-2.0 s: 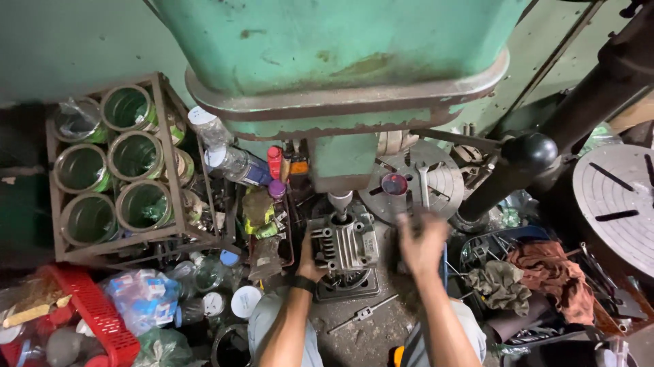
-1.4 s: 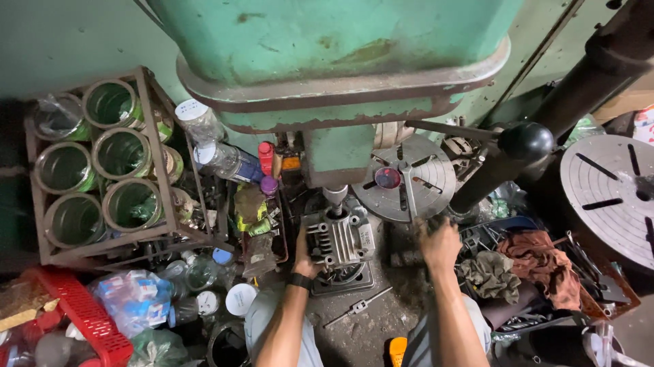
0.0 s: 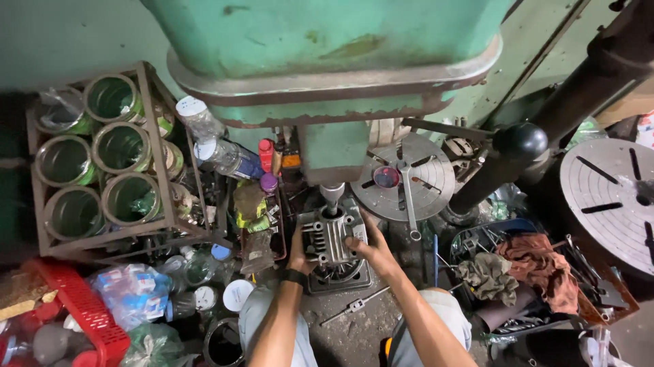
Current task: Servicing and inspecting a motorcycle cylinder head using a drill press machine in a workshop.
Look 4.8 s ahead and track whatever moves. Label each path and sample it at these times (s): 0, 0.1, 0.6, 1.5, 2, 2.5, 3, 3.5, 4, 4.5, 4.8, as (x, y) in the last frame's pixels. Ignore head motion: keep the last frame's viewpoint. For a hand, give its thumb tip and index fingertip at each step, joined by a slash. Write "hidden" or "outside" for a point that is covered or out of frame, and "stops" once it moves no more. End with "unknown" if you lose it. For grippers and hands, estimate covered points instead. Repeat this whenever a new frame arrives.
left hand: (301, 218)/(320, 222) (302, 218)/(320, 223) (302, 218)/(320, 224) (305, 216)/(324, 219) (309, 217)/(324, 220) (309, 218)/(325, 219) (315, 260)/(313, 254) (399, 201)/(393, 182) (388, 196)/(383, 183) (394, 190)/(391, 175) (391, 196)/(429, 199)
right hand: (349, 242)/(359, 210) (350, 241)/(361, 210) (352, 235)/(359, 207) (353, 234)/(361, 207) (353, 234)/(361, 206) (354, 235)/(362, 207) (363, 232)/(369, 203) (373, 225)/(378, 197) (440, 212)/(443, 187) (373, 230)/(378, 206) (361, 237)/(363, 217)

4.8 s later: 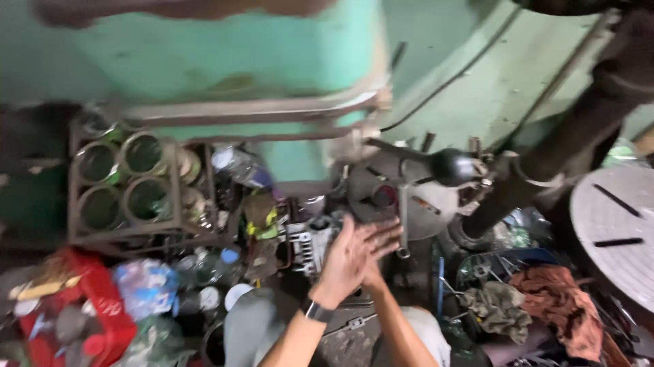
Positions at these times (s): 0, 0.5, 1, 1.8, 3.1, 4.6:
finned metal motorcycle cylinder head: (312, 245) (325, 258) stops
left hand: (348, 218)/(389, 223) (283, 238)/(292, 240) (298, 233)/(319, 236) (297, 238)/(316, 242) stops

